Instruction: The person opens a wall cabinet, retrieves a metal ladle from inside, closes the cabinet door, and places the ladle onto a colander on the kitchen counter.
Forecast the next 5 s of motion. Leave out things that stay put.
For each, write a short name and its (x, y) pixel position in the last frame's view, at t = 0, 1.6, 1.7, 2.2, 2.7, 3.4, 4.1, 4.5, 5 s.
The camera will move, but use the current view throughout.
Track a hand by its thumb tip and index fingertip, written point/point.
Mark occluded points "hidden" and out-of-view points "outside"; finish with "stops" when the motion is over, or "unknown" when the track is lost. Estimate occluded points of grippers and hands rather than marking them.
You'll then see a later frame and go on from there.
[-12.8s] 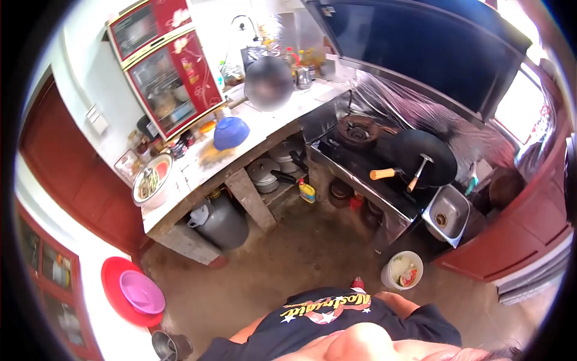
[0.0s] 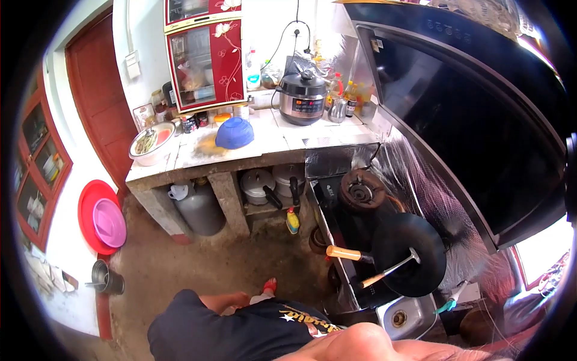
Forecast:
left hand: (247, 306)/(245, 308) (273, 293)/(272, 290) (290, 297)/(291, 292) (314, 311)/(320, 308) (318, 314)/(324, 311) (320, 316)/(325, 312) (324, 317)/(329, 312) (326, 320)/(330, 315) (328, 319)/(332, 314)

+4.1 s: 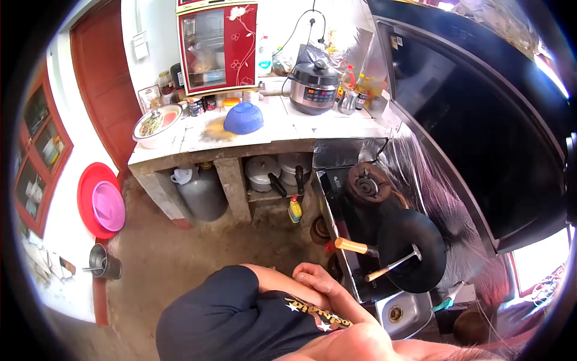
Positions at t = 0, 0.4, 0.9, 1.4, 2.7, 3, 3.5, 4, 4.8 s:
left hand: (330, 309)/(333, 304) (332, 312)/(335, 308) (334, 312)/(337, 307) (339, 314)/(341, 308) (344, 315)/(343, 308) (343, 318)/(343, 311) (348, 319)/(345, 312) (343, 319)/(339, 311) outside
right hand: (297, 276)/(295, 277) (304, 276)/(299, 276) (306, 272)/(295, 273) (308, 273)/(297, 272) (304, 274)/(294, 276) (304, 275)/(294, 276) (310, 276)/(298, 277) (313, 273)/(303, 273) (331, 296)/(327, 299)

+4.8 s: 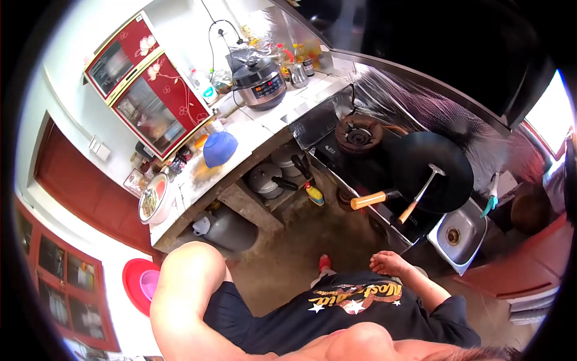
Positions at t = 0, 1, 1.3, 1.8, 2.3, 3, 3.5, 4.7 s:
left hand: outside outside (239, 281)/(282, 266) (266, 150)/(264, 139) (274, 140)/(273, 126) (274, 137)/(272, 125) (275, 137)/(275, 126) (274, 136)/(276, 129)
right hand: (375, 256)/(373, 260) (370, 261)/(369, 264) (361, 257)/(359, 260) (314, 226)/(316, 230) (287, 189)/(288, 193) (267, 115)/(267, 108) (265, 111)/(264, 99) (265, 120)/(267, 115)

